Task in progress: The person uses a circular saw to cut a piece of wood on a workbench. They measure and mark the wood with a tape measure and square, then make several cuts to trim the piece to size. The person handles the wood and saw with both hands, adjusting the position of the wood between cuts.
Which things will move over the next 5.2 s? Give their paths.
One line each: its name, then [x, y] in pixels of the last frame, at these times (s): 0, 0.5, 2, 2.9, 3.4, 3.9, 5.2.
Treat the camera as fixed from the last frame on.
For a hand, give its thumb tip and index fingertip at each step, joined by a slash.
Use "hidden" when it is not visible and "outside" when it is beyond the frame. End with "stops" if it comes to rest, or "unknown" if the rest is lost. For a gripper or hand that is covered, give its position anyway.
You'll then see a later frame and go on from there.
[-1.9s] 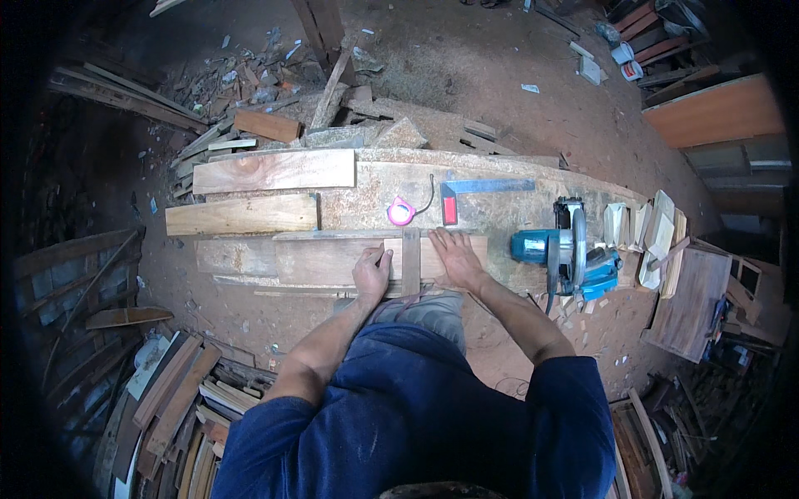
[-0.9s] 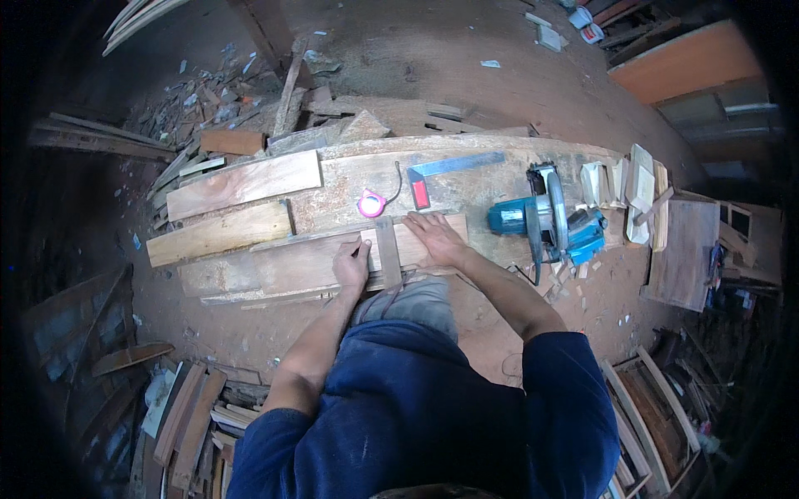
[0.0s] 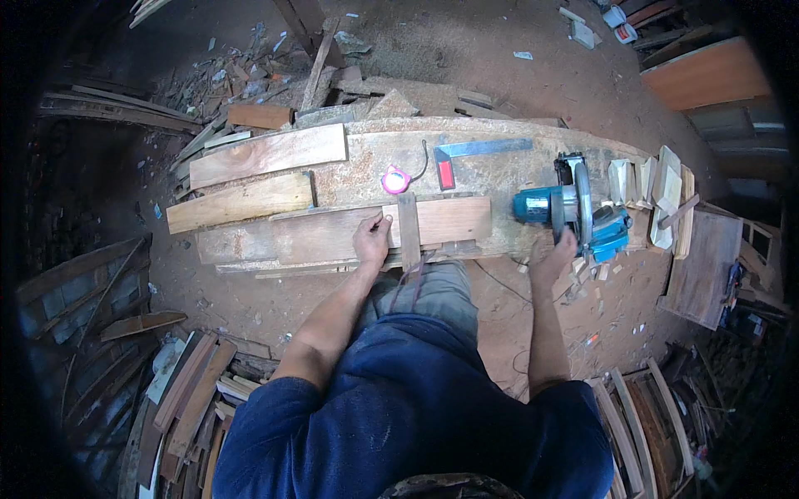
teal circular saw: [562, 206] [567, 210] [461, 274] [457, 255] [457, 239] [456, 216] [564, 196]
short pale wooden board: [436, 222] [437, 218] [428, 206] [389, 224] [389, 224] [389, 225] [418, 222]
left hand: [388, 218]/[383, 215] [388, 216]/[382, 212] [385, 217]/[380, 214] [386, 220]/[381, 219] [385, 221]/[381, 222] [386, 224]/[380, 220] [387, 252]/[376, 206]
right hand: [543, 239]/[567, 228] [567, 211]/[574, 208] [478, 298]/[481, 292] [480, 280]/[481, 273] [479, 263]/[480, 257] [482, 238]/[481, 227] [490, 212]/[486, 214]

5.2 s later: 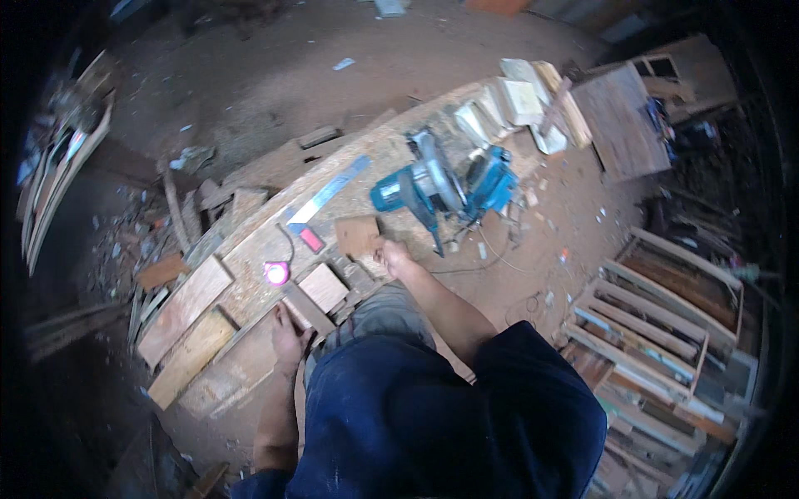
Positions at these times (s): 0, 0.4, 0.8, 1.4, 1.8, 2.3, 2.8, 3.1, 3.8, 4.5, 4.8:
short pale wooden board: [318, 291] [321, 291] [322, 292] [333, 297] [356, 255] [278, 333] [291, 321] [292, 321] [294, 320] [287, 317] [288, 313]
left hand: [312, 330]/[277, 302] [313, 330]/[279, 301] [315, 330]/[281, 304] [311, 324]/[293, 305] [306, 304]/[288, 293] [257, 341]/[254, 337] [282, 345]/[279, 344] [273, 336]/[272, 332] [270, 327]/[271, 329] stops
right hand: [372, 239]/[371, 243] [514, 267]/[505, 265] [362, 307]/[358, 268] [350, 312]/[340, 268] [368, 252]/[370, 236] [300, 263]/[294, 254] [339, 278]/[339, 269] [330, 276]/[332, 266] [331, 280]/[335, 272] [303, 306]/[312, 284] [311, 302]/[318, 284]

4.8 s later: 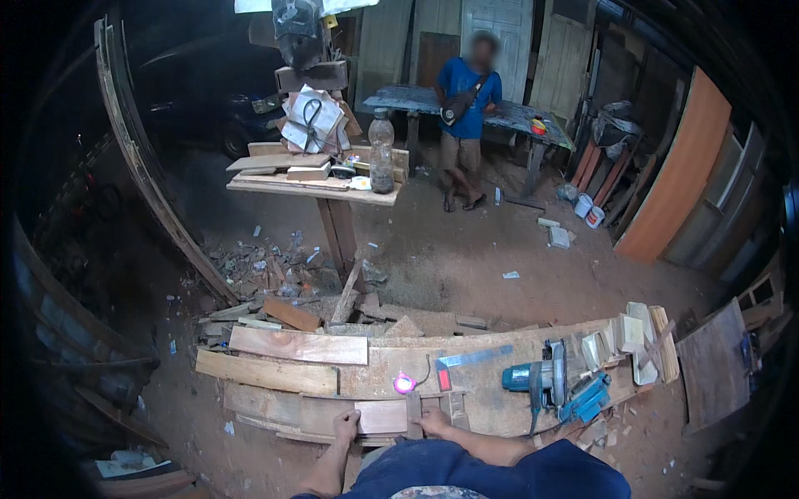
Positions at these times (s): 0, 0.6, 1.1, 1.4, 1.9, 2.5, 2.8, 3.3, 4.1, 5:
short pale wooden board: [381, 417] [384, 418] [383, 417] [381, 418] [366, 420] [453, 421] [442, 416] [443, 415] [462, 408] [469, 418]
left hand: [359, 412]/[358, 413] [359, 412]/[359, 417] [359, 417]/[359, 418] [357, 418]/[358, 418] [341, 418]/[341, 418] [402, 409]/[401, 417] [403, 408]/[403, 413] [424, 412]/[404, 413] [418, 402]/[409, 396] [432, 405]/[450, 404]
right hand: [408, 420]/[420, 414] [409, 424]/[415, 414] [410, 421]/[412, 413] [405, 422]/[410, 411] [420, 419]/[435, 405] [476, 407]/[471, 409] [462, 404]/[457, 403] [454, 404]/[451, 403] [482, 417]/[481, 414] [483, 444]/[489, 427]

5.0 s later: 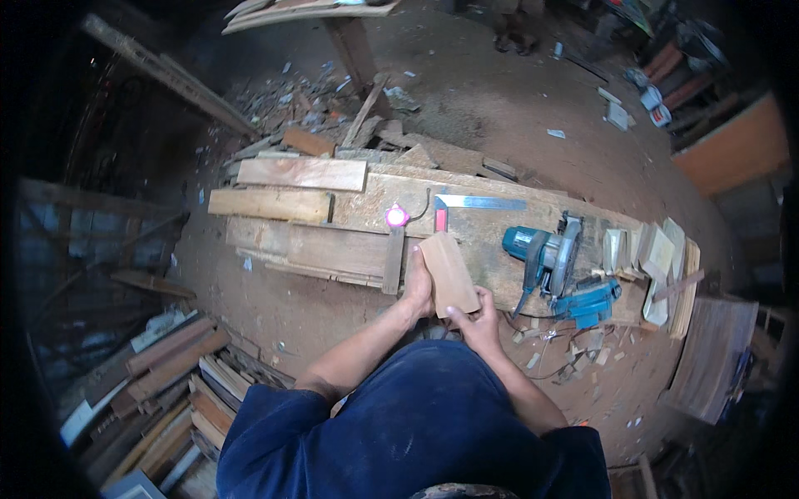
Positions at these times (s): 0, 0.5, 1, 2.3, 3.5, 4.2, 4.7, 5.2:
teal circular saw: [547, 253] [547, 253] [547, 253] [547, 253] [547, 253] [547, 253] [545, 249] [485, 317]
short pale wooden board: [448, 273] [439, 272] [427, 275] [423, 270] stops
left hand: [413, 248]/[436, 251] [386, 254]/[384, 253] [387, 257]/[390, 259] [387, 264]/[387, 266] [392, 264]/[390, 245] [395, 263]/[392, 247] [395, 262]/[394, 249] [395, 257]/[391, 241]
right hand: [449, 310]/[466, 292] [462, 273]/[465, 264] [438, 269]/[445, 254] [429, 271]/[438, 253] [427, 275]/[441, 252] [476, 283]/[494, 266] [529, 251]/[545, 248] [493, 348]/[499, 338]

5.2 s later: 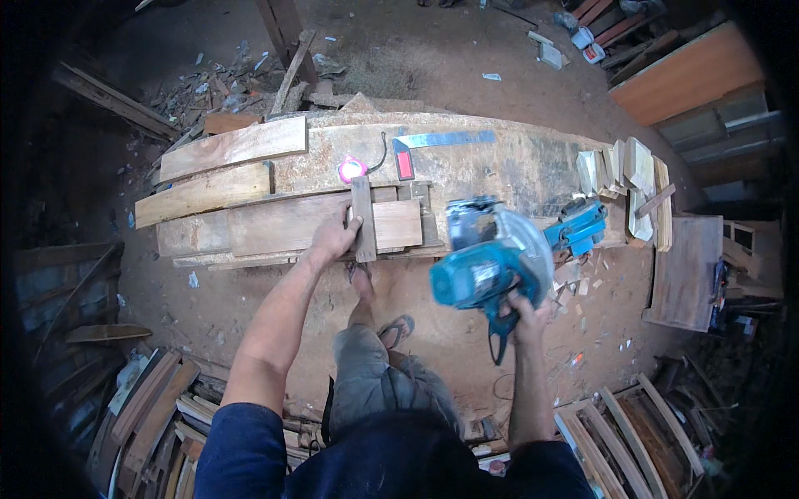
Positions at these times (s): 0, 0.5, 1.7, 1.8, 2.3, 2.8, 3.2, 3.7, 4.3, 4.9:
teal circular saw: [494, 259] [423, 287] [419, 280] [418, 279] [417, 272] [416, 266] [415, 261] [414, 255] [414, 248] [413, 241]
short pale wooden board: [393, 225] [392, 217] [392, 209] [391, 208] [390, 205] [385, 204] hidden hidden hidden hidden
right hand: [514, 293]/[516, 280] [447, 326]/[447, 309] [438, 315]/[441, 306] [439, 313]/[441, 305] [438, 307]/[440, 298] [438, 300]/[440, 289] [438, 294]/[440, 283] [438, 290]/[441, 278] [439, 282]/[441, 270] [439, 274]/[440, 262]

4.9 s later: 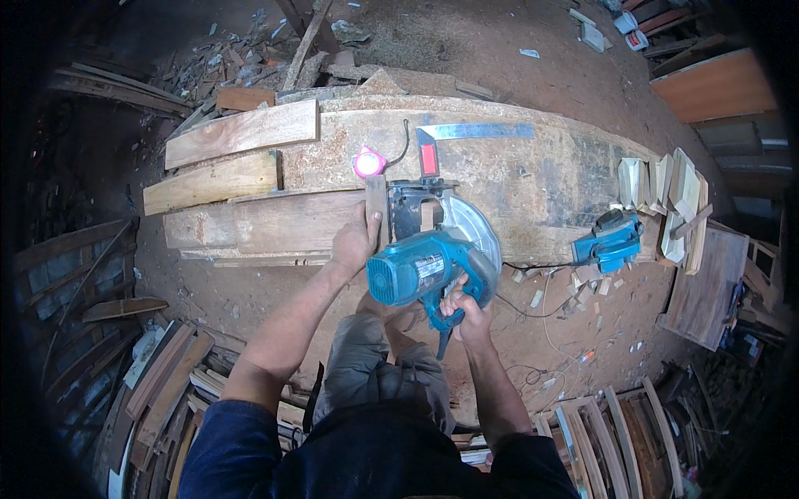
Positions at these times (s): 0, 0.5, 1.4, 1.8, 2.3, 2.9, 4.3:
teal circular saw: [432, 252] [433, 244] [548, 211] [547, 199] stops
short pale wooden board: hidden hidden [408, 232] [404, 232] [353, 226] [358, 226] [339, 273]
narrow wooden offcut: hidden hidden [438, 227] [438, 227] [448, 249] hidden hidden
left hand: [377, 215]/[365, 205] [378, 217]/[364, 204] [365, 220]/[365, 204] [362, 225]/[364, 224] [329, 217]/[334, 219] [334, 217]/[337, 215] [300, 206]/[303, 210]
right hand: [456, 294]/[459, 281] [458, 284]/[460, 268] [556, 244]/[559, 235] [530, 211]/[547, 204] [449, 248]/[461, 237] [426, 242]/[434, 229] [351, 280]/[352, 260]

